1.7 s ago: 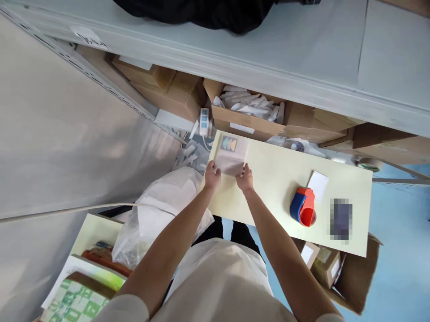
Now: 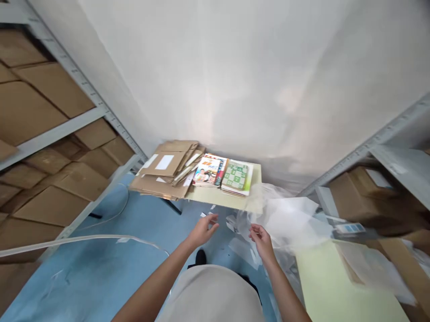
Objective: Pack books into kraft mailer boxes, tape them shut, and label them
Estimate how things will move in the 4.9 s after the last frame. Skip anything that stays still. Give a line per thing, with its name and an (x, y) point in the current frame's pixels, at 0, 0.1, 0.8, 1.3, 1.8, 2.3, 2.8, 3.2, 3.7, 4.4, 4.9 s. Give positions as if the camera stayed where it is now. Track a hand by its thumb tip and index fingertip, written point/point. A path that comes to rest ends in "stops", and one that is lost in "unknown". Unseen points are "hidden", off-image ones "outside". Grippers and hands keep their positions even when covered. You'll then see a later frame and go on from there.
kraft mailer box with white labels: (163, 163) (163, 163) (163, 163) (164, 158) (157, 174) (193, 189) (317, 301) outside outside outside outside
left hand: (220, 225)/(221, 218) (207, 222)/(209, 216) (169, 180)/(169, 181) (159, 170)/(162, 173) (128, 180)/(131, 183) (168, 166)/(170, 169) (291, 229)/(291, 228) (388, 300)/(373, 277) (382, 274)/(376, 255) (390, 286)/(373, 282) (386, 273)/(370, 270)
right hand: (251, 230)/(251, 227) (238, 223)/(239, 221) (176, 183)/(178, 181) (170, 168)/(176, 165) (161, 185)/(164, 184) (224, 204)/(240, 199) outside outside outside outside outside

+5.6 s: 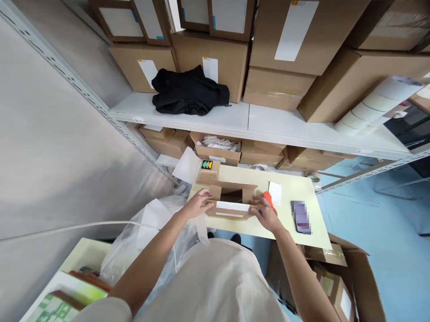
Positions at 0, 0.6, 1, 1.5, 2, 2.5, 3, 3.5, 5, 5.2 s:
blue and orange tape dispenser: (268, 201) (268, 201) (268, 201) (268, 201) (265, 208) (265, 207) (286, 196) (254, 194) (252, 198) (249, 199)
left hand: (214, 206)/(215, 200) (212, 200)/(209, 184) (216, 196)/(219, 186) (228, 203)/(228, 189) (236, 208)/(234, 189) unknown
right hand: (251, 210)/(249, 206) (253, 203)/(252, 193) (252, 204)/(256, 192) (248, 211)/(257, 191) (267, 205)/(265, 193) (258, 211)/(261, 213) (295, 194)/(291, 203) (256, 185)/(263, 195) (252, 190)/(260, 199) (255, 191)/(264, 199)

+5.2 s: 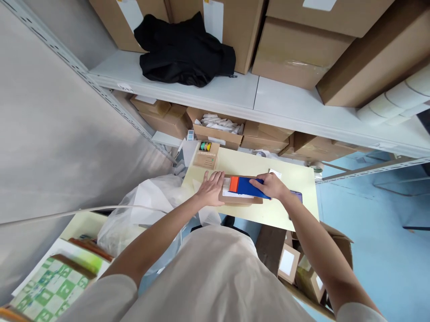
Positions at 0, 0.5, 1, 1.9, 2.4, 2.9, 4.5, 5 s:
kraft mailer box with white labels: (235, 193) (235, 193) (235, 193) (235, 193) (235, 193) (235, 193) (233, 181) (240, 182)
blue and orange tape dispenser: (247, 186) (275, 188) (290, 191) (288, 195) (273, 192) (271, 195) (271, 205) (271, 205)
left hand: (224, 204)/(225, 173) (233, 203)/(236, 171) (251, 205)/(258, 178) (249, 204)/(259, 189) (253, 207)/(261, 196) (252, 209)/(260, 197) (217, 193)/(203, 181) (222, 168)/(220, 161)
right hand: (253, 180)/(262, 189) (276, 186)/(285, 195) (287, 188)/(296, 197) (288, 189)/(293, 200) (269, 187)/(272, 190) (269, 192)/(269, 193) (251, 193)/(257, 171) (267, 175)/(266, 171)

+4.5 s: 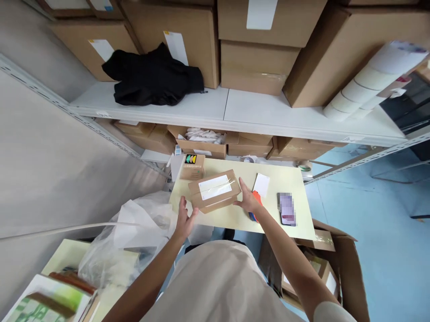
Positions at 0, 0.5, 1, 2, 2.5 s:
left hand: (197, 205)/(184, 195) (198, 180)/(199, 173) (203, 193)/(201, 184) (194, 182)/(194, 181) (192, 212)/(194, 181)
right hand: (235, 200)/(239, 178) (244, 182)/(245, 178) unknown

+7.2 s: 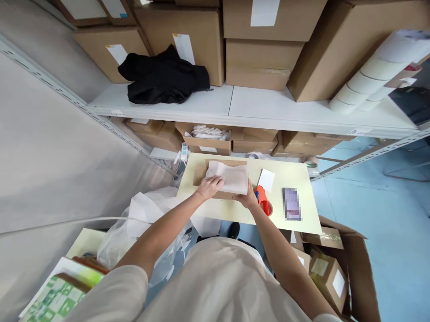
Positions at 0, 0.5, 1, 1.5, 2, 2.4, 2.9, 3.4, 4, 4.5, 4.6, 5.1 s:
blue and orange tape dispenser: (263, 200) (263, 200) (263, 200) (263, 200) (263, 200) (263, 200) (263, 200) (261, 192) (235, 182) (236, 183) (235, 183) (232, 187)
left hand: (217, 184)/(223, 184) (218, 184)/(223, 177) (201, 183)/(193, 172) (204, 202)/(209, 181) (201, 189)/(203, 178) (203, 188)/(200, 172) (213, 196)/(217, 181) (213, 196)/(218, 183) (214, 181)/(217, 176) (220, 176)/(219, 178) (214, 176)/(213, 177) (197, 180)/(197, 185)

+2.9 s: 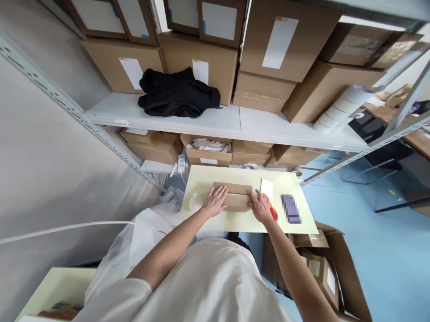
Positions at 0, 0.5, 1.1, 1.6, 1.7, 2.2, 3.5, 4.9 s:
blue and orange tape dispenser: (270, 208) (267, 199) (247, 191) (248, 192) (248, 192) (244, 196) (267, 198) (262, 205)
left hand: (226, 206)/(229, 191) (226, 206)/(229, 193) (229, 191)/(230, 186) (234, 186)/(233, 188) (228, 186)/(226, 188) (208, 192)/(207, 196) (233, 209)/(234, 184) (218, 211)/(208, 193)
right hand: (254, 204)/(253, 193) (271, 204)/(268, 204) (253, 183)/(260, 192) (255, 184)/(262, 193) (255, 184)/(262, 194) (251, 188)/(257, 196) (272, 190)/(276, 199) (263, 215)/(264, 204)

